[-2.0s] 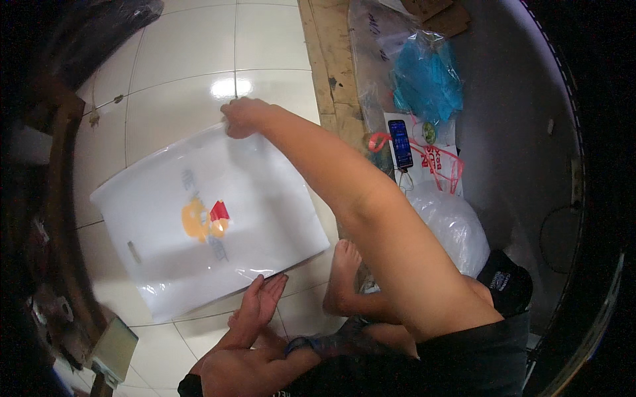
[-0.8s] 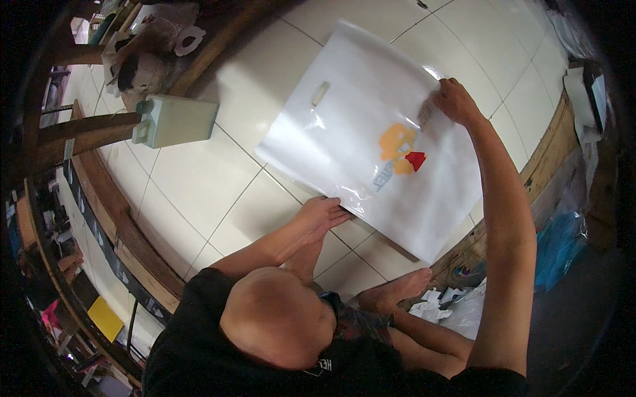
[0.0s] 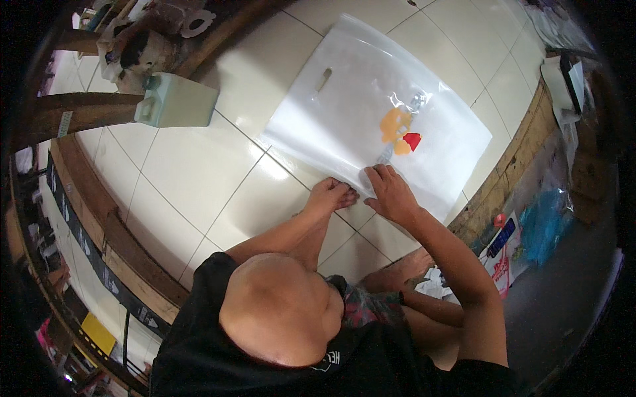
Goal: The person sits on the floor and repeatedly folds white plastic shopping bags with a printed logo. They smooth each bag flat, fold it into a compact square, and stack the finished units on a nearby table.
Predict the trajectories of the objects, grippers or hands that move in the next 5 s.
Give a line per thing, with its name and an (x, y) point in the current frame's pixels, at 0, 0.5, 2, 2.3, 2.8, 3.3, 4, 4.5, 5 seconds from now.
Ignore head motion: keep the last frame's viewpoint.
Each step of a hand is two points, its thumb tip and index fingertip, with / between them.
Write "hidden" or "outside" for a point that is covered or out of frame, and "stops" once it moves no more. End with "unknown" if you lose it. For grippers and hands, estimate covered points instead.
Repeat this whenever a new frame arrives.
stack of white plastic shopping bags with printed logo: (380, 129) (377, 128) (377, 129) (380, 128) (385, 128) (386, 131) (395, 131) (393, 129) (399, 131)
left hand: (345, 182)/(347, 187) (346, 184)/(347, 188) (345, 188)/(347, 192) (288, 156)/(285, 154) (319, 77)/(296, 61) (308, 74)/(288, 61) (301, 75)/(294, 55) (298, 75)/(291, 56) (337, 93)/(330, 68)
right hand: (370, 201)/(369, 169) (378, 192)/(370, 173) (368, 200)/(366, 174) (367, 199)/(367, 171) (458, 175)/(469, 181) (443, 173)/(449, 179) (405, 197)/(432, 184) (400, 197)/(426, 181) (399, 198)/(423, 180)

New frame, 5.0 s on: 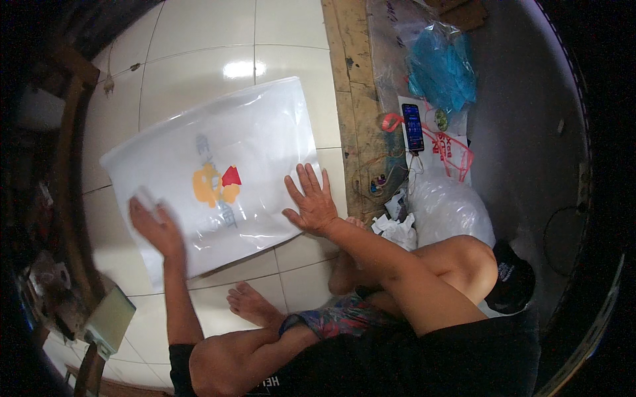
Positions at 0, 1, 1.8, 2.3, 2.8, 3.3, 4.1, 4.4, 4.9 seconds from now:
left hand: (162, 205)/(140, 196) (229, 243)/(201, 219) (185, 254)/(158, 239) (285, 183)/(264, 147) (221, 198)/(191, 176) (186, 208)/(156, 192) (225, 176)/(200, 146) (273, 142)/(250, 113) (217, 152)/(190, 126)
right hand: (285, 211)/(288, 177) (288, 211)/(290, 177) (267, 175)/(270, 137) (267, 180)/(265, 141) unknown

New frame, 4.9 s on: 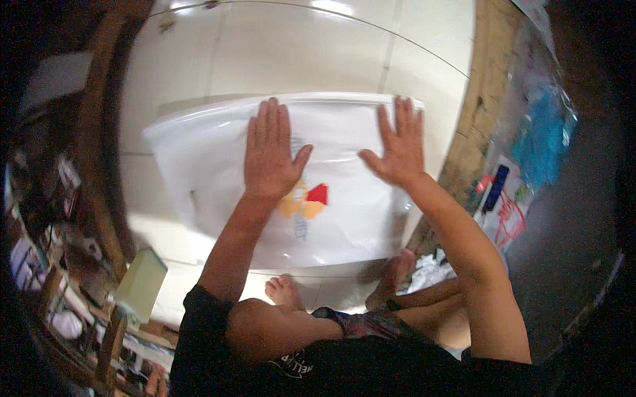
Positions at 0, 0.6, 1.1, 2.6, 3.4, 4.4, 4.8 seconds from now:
stack of white plastic shopping bags with printed logo: (290, 187) (290, 187) (290, 187) (295, 178) (298, 186) (285, 207) (284, 208)
left hand: (303, 146)/(277, 105) (213, 134)/(181, 112) (197, 123)/(168, 104) (179, 182)/(183, 175) (178, 184)/(186, 179) (207, 207)/(213, 207) (223, 212)/(228, 213)
right hand: (361, 151)/(380, 105) (360, 149)/(379, 103) (355, 140)/(374, 98) (379, 171)/(398, 155) (384, 184)/(381, 166) (356, 169)/(380, 144) (355, 179)/(370, 149)

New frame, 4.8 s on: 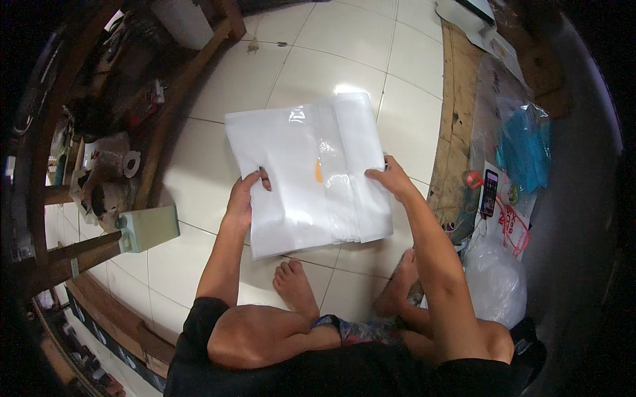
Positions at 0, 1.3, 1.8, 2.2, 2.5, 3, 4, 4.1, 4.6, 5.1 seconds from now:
stack of white plastic shopping bags with printed logo: (310, 177) (292, 194) (297, 195) (304, 201) (356, 224) (308, 173) (305, 219) (305, 209) (292, 199) (295, 191)
left hand: (260, 172)/(264, 176) (278, 191)/(264, 185) (273, 197)/(263, 191) (279, 198)/(285, 197) (302, 195)/(321, 195) (276, 195)/(305, 185) (274, 201)/(300, 179) (275, 200)/(300, 177) (258, 192)/(301, 180) (282, 208)/(293, 181)
right hand: (366, 171)/(378, 157) (317, 210)/(329, 188) (308, 214)/(321, 190) (315, 218)/(330, 182) (327, 191)/(337, 170) (221, 101)/(270, 109) (200, 222)/(165, 120) (222, 194)/(192, 103) (206, 208)/(166, 100) (206, 230)/(155, 103)

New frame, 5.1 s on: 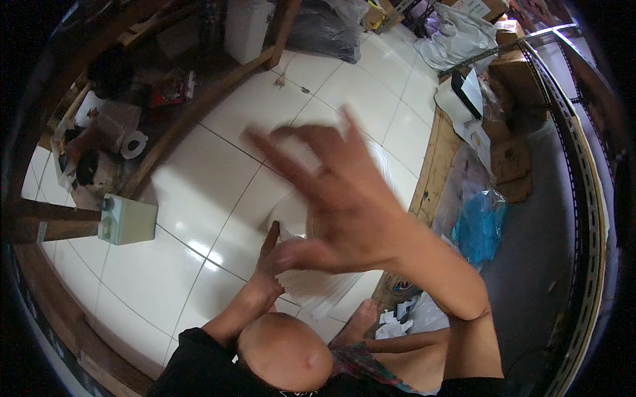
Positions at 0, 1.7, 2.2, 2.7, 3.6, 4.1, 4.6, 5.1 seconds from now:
stack of white plastic shopping bags with printed logo: (320, 233) (334, 233) (344, 217) (339, 219) (340, 218) (341, 225) (320, 229) (332, 230)
left hand: (293, 245)/(303, 223) (295, 235)/(308, 219) (280, 222)/(309, 220) (279, 220)/(311, 223) (283, 221)/(315, 224) (282, 222)/(311, 219) (269, 223)/(294, 223) (266, 221)/(294, 223)
right hand: (272, 253)/(268, 117) (280, 227)/(276, 80) (386, 138)/(383, 106) (378, 160)/(377, 145) (380, 162)/(380, 150) (376, 175)/(379, 159) (361, 172)/(354, 155) (354, 172)/(343, 152)

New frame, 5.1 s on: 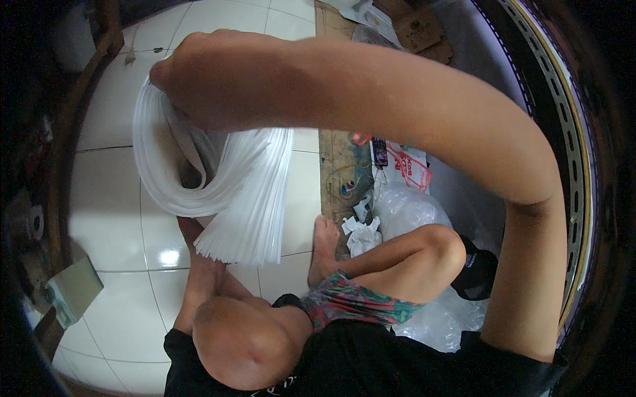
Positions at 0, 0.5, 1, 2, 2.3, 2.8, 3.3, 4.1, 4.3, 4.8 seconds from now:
stack of white plastic shopping bags with printed logo: (214, 174) (227, 169) (229, 155) (219, 145) (212, 144) (212, 145) (210, 147) (203, 155) stops
left hand: (156, 206)/(188, 188) (164, 195)/(200, 181) (170, 192)/(215, 173) (170, 189)/(210, 165) (169, 187)/(209, 164) (168, 187)/(208, 164) (167, 192)/(202, 163) unknown
right hand: (183, 102)/(164, 90) (190, 97)/(155, 101) (206, 94)/(207, 78) (204, 81)/(198, 51) (200, 64)/(188, 47) (202, 68)/(195, 58) (196, 64)/(189, 53) (216, 73)/(202, 71) (214, 74)/(201, 67) (222, 94)/(202, 83)

